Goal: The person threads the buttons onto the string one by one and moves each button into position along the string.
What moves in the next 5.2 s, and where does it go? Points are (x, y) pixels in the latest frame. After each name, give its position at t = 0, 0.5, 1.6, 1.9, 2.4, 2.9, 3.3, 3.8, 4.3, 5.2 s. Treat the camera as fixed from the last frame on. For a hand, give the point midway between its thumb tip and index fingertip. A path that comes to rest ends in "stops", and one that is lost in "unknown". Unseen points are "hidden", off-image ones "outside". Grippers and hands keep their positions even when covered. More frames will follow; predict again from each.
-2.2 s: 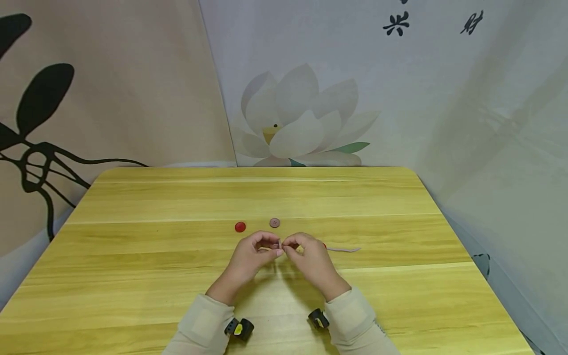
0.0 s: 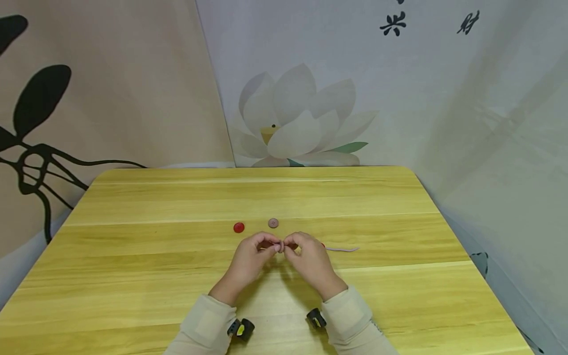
pale pink button: (281, 247) (279, 246) (281, 247) (282, 248) (286, 245) (292, 244) (299, 243) (307, 243) (309, 245) (312, 247)
thin pink string: (328, 248) (328, 249) (329, 249) (329, 249) (332, 249) (306, 247) (309, 246) (298, 242) (299, 244) (302, 245)
left hand: (275, 245) (272, 244) (273, 245) (272, 244) (270, 242) (269, 242) (266, 240) stops
right hand: (277, 246) (276, 246) (273, 251) (274, 251) (278, 248) (284, 246) (291, 246) (299, 246) (303, 248) (306, 250)

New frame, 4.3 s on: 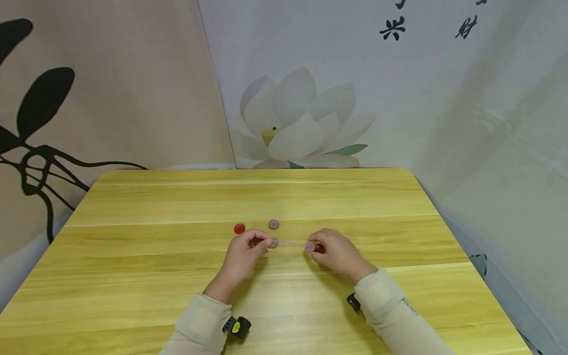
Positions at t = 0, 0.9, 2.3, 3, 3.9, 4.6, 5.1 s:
thin pink string: (300, 245) (302, 246) (300, 251) (303, 250) (329, 249) stops
right hand: (303, 249) (306, 251) (296, 242) (282, 244) (273, 245) stops

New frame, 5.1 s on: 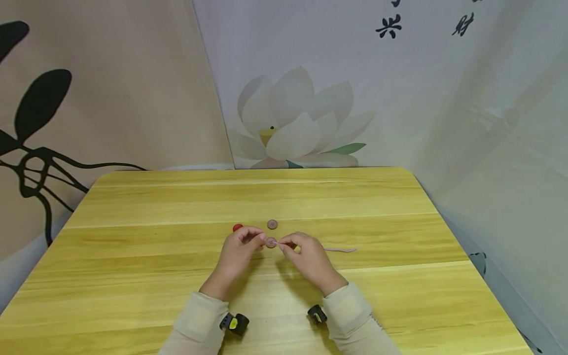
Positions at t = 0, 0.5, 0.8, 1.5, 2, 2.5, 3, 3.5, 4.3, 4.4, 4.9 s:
bright red button: (237, 228) (237, 228) (237, 228) (239, 229) (238, 228) (238, 228) (238, 227) (236, 225) (246, 225) (248, 225) (259, 230)
left hand: (260, 235) (243, 223) (234, 220) (233, 224) (236, 227) (236, 229) (235, 231) (235, 227) (243, 225) (245, 226) (256, 233)

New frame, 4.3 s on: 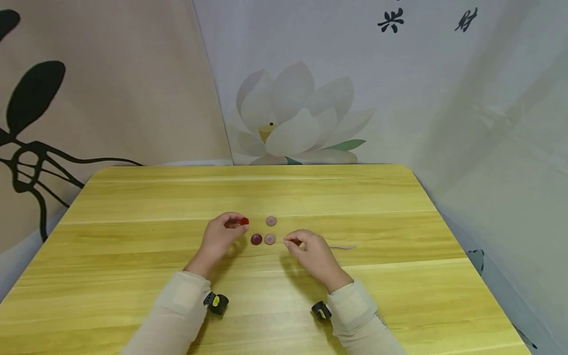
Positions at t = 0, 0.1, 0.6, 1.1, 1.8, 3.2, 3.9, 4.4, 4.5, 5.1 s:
bright red button: (244, 222) (247, 223) (258, 228) (265, 235) (272, 240) (277, 243) stops
left hand: (241, 222) (243, 223) (255, 230) (262, 238) (267, 242) (274, 245) stops

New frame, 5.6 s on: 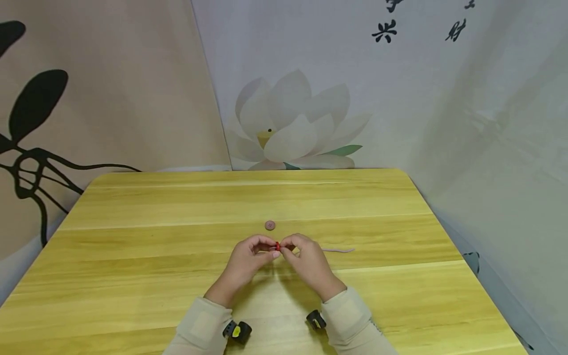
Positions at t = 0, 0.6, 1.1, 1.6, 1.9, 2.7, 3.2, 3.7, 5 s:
bright red button: (278, 247) (278, 247) (277, 247) (275, 246) (274, 244) (276, 245) (278, 246) (283, 247) (300, 245)
thin pink string: (326, 249) (326, 249) (325, 249) (324, 249) (323, 250) (324, 249) (324, 249) (328, 250) (291, 245)
left hand: (273, 249) (271, 246) (270, 246) (268, 243) (267, 242) stops
right hand: (275, 249) (274, 248) (274, 248) (273, 244) (272, 243) (266, 247) (269, 248) (275, 248) (292, 249)

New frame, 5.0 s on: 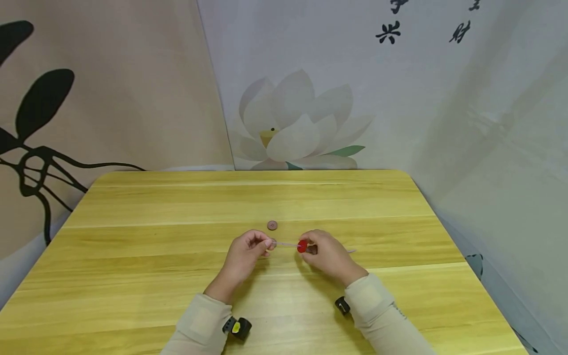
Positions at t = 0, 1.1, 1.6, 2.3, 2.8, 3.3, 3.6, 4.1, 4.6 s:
thin pink string: (294, 245) (299, 247) (299, 247) (298, 249) (293, 249) (298, 250) (326, 249) stops
right hand: (295, 249) (300, 253) (301, 254) (296, 246) (287, 243) (277, 245) (273, 246) stops

